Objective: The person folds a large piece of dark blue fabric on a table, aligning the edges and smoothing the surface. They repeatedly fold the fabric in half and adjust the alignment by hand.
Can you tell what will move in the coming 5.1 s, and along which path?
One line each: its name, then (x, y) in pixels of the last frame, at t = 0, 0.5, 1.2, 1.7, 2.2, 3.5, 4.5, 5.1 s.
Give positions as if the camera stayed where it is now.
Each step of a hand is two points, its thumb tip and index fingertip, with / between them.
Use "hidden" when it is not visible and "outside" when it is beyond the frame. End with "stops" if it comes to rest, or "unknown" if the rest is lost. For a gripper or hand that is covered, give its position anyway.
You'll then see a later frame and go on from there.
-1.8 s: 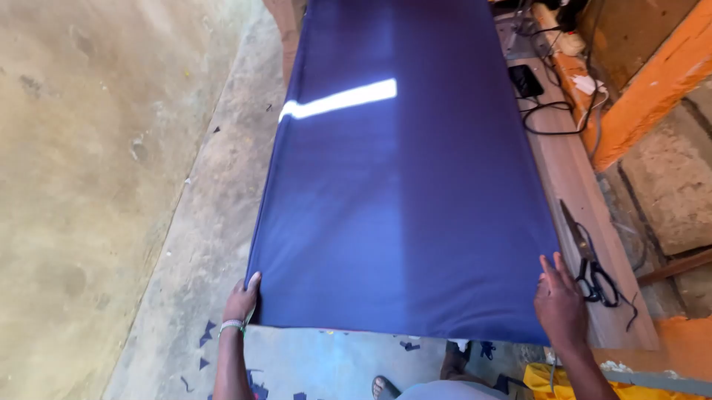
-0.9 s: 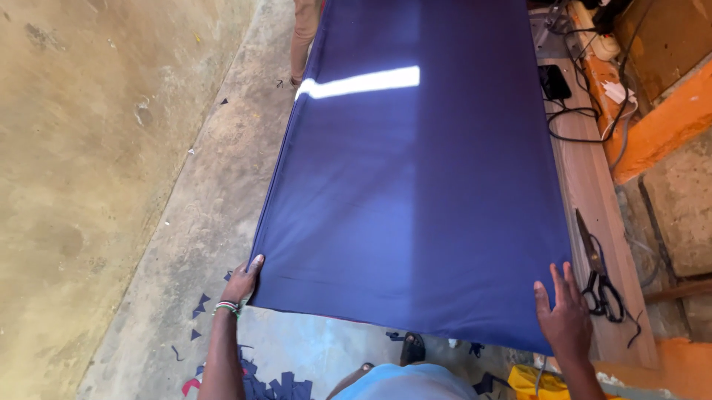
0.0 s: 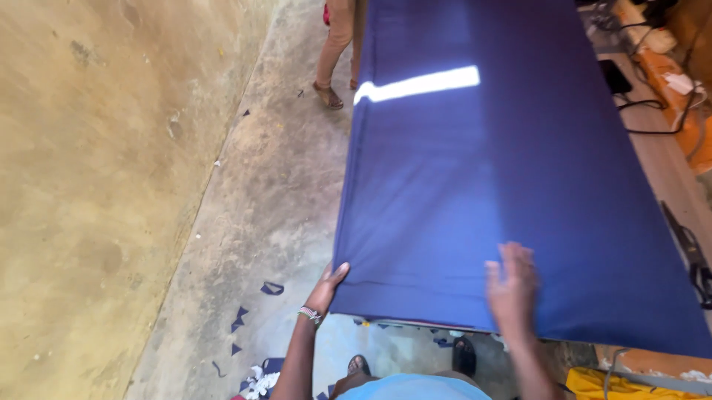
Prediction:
dark blue fabric sheet: hidden hidden hidden hidden hidden (237, 186) (275, 245) (227, 221)
left hand: (347, 265)/(349, 256) (349, 258)/(341, 251) (345, 262)/(349, 253) (340, 261)/(345, 250) (289, 309)/(292, 310) (217, 309)/(218, 265) (212, 388)/(219, 378) (213, 315)/(222, 328)
right hand: (491, 264)/(502, 246) (382, 274)/(404, 251) (388, 275)/(407, 248) (384, 276)/(400, 249) (376, 293)/(397, 270) (260, 225)/(256, 222) (291, 358)/(308, 341) (232, 333)/(239, 325)

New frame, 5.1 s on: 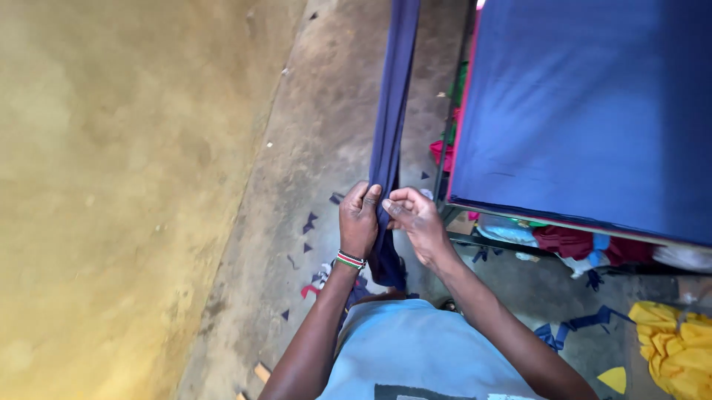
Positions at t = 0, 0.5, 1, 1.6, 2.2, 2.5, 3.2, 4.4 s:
dark blue fabric sheet: (394, 94) (426, 53) (414, 29) (392, 45) (416, 40) (407, 44) (447, 78) (406, 124)
left hand: (376, 184)/(382, 197) (406, 160)/(411, 171) (421, 183)/(412, 175) (424, 161)/(417, 156) (399, 185)/(408, 188) (396, 205)/(406, 208) (402, 217)/(409, 213) (399, 229)/(401, 230)
right hand: (387, 204)/(388, 200) (420, 197)/(419, 191) (404, 205)/(411, 208) (408, 187)/(418, 197) (418, 218)/(417, 219) (409, 227)/(408, 226) (418, 239)/(411, 238) (401, 255)/(399, 256)

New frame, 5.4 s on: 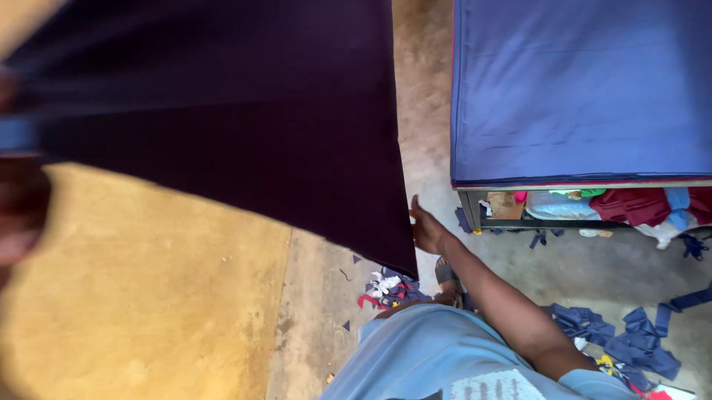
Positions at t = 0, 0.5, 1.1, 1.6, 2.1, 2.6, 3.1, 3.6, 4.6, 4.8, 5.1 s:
dark blue fabric sheet: (245, 94) (226, 96) (492, 29) outside outside (669, 37) (692, 64) outside outside outside outside
stack of dark blue fabric layers: (584, 78) (584, 78) (584, 78) (584, 78) (584, 78) hidden hidden hidden outside outside outside
right hand: (412, 191)/(403, 203) (436, 213)/(431, 212) outside outside outside outside outside outside outside outside outside

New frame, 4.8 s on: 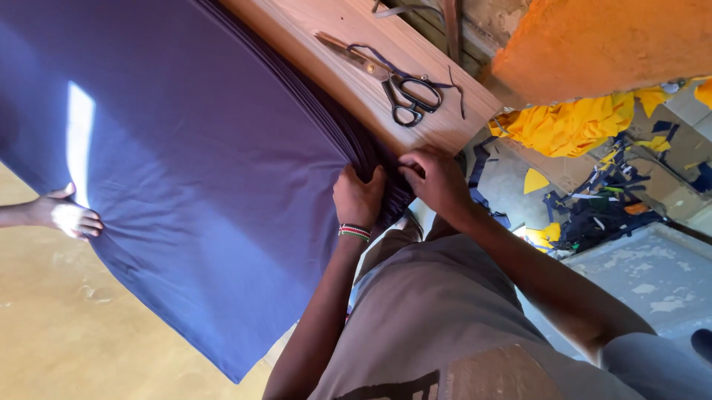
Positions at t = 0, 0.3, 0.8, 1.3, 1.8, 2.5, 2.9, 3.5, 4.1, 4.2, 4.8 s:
dark blue fabric sheet: (195, 150) (182, 158) (180, 164) (185, 190) (174, 209) (176, 211) (180, 215) (187, 221) stops
stack of dark blue fabric layers: (345, 124) (338, 126) (332, 129) (331, 141) (328, 140) (328, 138) (330, 139) (336, 143) stops
left hand: (379, 167)/(360, 176) (375, 161)/(358, 177) (367, 177)/(355, 195) (361, 183)/(355, 204) (360, 181)/(355, 201) (360, 179)/(354, 201) (361, 181)/(355, 202) (367, 184)/(360, 204) stops
right hand: (399, 170)/(399, 156) (392, 175)/(385, 169) (377, 171)/(376, 167) (373, 177)/(372, 174) (378, 177)/(374, 166) (370, 178)/(369, 173) (375, 179)/(369, 171) (370, 183)/(370, 174) stops

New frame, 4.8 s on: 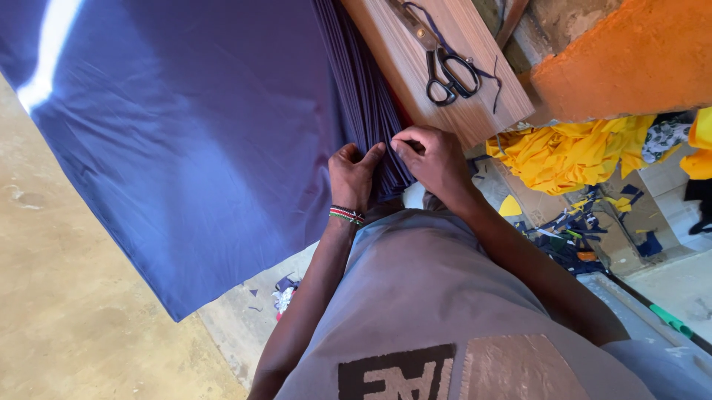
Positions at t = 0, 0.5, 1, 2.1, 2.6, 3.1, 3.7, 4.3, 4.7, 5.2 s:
dark blue fabric sheet: (184, 122) (185, 121) (183, 119) (188, 128) (186, 126) (191, 127) (191, 131) (190, 134) (192, 137) (191, 141)
right hand: (391, 138)/(393, 133) (393, 147)/(393, 138) (397, 141)/(393, 136) (401, 146)/(398, 135) stops

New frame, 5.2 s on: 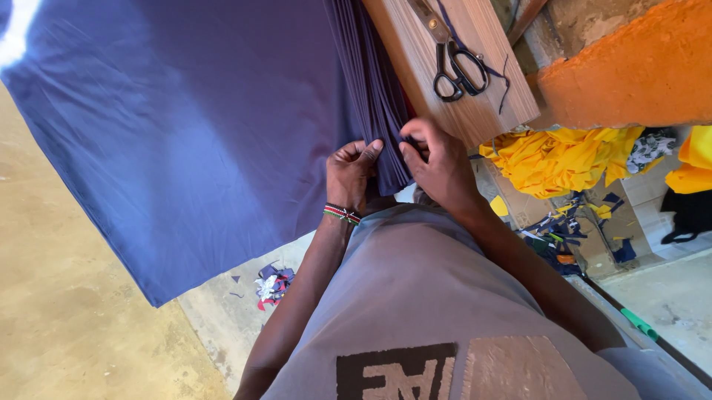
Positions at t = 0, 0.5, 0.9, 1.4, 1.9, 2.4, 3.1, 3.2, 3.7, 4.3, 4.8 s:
dark blue fabric sheet: (180, 117) (180, 121) (180, 121) (179, 123) (180, 123) (182, 128) (181, 132) stops
left hand: (382, 145)/(379, 153) (382, 145)/(378, 152) (383, 146)/(379, 152) (382, 145)/(379, 148) (381, 148)/(379, 150) (382, 146)/(380, 148) (383, 145)/(380, 149) (383, 145)/(380, 149) (381, 148)/(380, 150) (382, 149)/(382, 150) (386, 150)/(395, 143)
right hand: (403, 142)/(405, 127) (402, 146)/(399, 135) (400, 146)/(396, 138) (401, 150)/(398, 139) (400, 146)/(396, 136) (395, 143)/(394, 137) (399, 149)/(397, 137) (395, 150)/(394, 139) (389, 154)/(392, 145) (390, 152)/(392, 144) (401, 151)/(407, 129)

